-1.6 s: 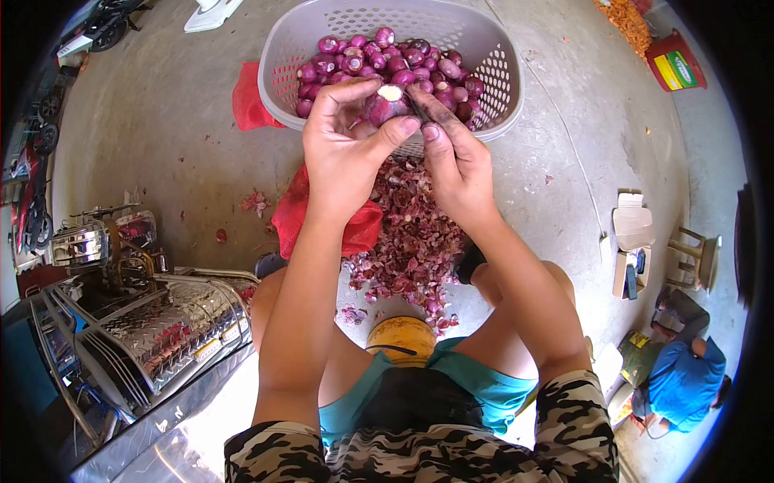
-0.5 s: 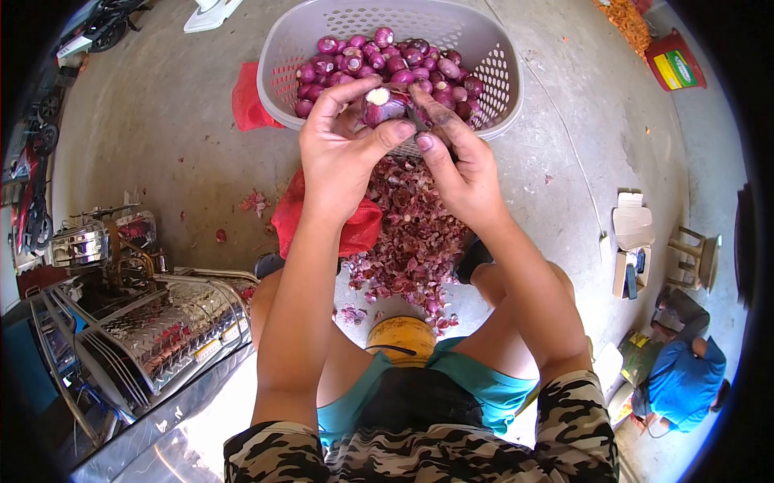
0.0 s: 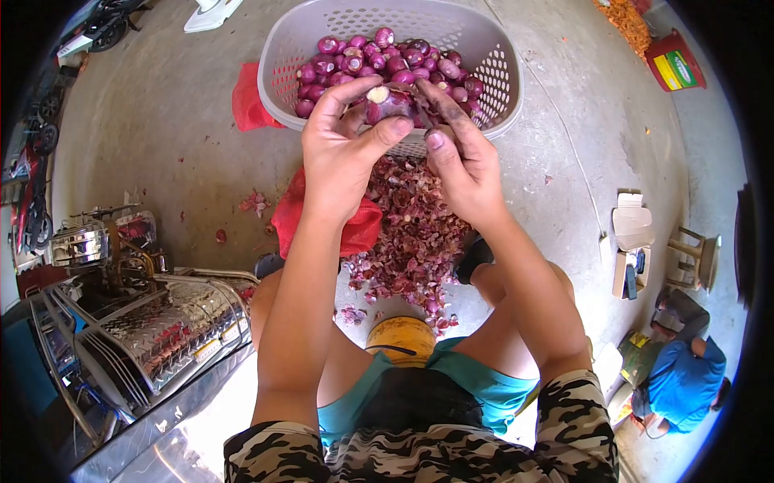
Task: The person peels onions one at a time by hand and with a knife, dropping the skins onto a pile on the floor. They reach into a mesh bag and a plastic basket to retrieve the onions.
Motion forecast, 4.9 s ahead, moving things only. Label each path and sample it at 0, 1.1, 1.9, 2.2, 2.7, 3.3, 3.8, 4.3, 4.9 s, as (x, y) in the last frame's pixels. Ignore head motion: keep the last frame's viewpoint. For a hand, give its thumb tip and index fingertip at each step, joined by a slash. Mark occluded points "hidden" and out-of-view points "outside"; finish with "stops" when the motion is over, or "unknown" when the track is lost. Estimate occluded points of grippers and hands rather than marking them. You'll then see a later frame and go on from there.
small dark knife: (428, 121) (432, 121) (425, 120) (438, 105) (424, 120) (426, 115) (441, 120) (422, 125) (428, 119)
left hand: (409, 124)/(379, 81) (389, 115)/(380, 76) (407, 124)/(383, 80) (407, 122)/(382, 77) (399, 121)/(375, 78) (397, 121)/(374, 74) (371, 111)/(371, 70) (399, 120)/(392, 84) (397, 121)/(392, 89)
right hand: (425, 137)/(422, 96) (431, 136)/(433, 92) (425, 133)/(420, 98) (437, 117)/(432, 87) (424, 135)/(422, 93) (428, 129)/(426, 97) (440, 129)/(440, 87) (421, 140)/(424, 97) (426, 133)/(426, 98)

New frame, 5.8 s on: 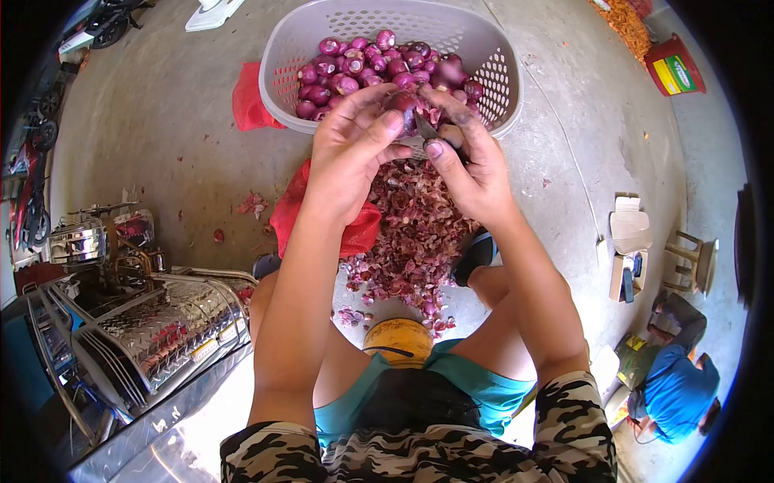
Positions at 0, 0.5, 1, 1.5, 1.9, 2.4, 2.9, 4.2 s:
small dark knife: (427, 129) (426, 122) (434, 126) (427, 126) (462, 118) (434, 121) (428, 125) (445, 114)
right hand: (427, 145)/(428, 100) (427, 138)/(424, 104) (438, 139)/(440, 89) (426, 143)/(426, 103) (456, 117)/(450, 81) (432, 138)/(430, 95) (427, 143)/(427, 98) (439, 128)/(436, 96)

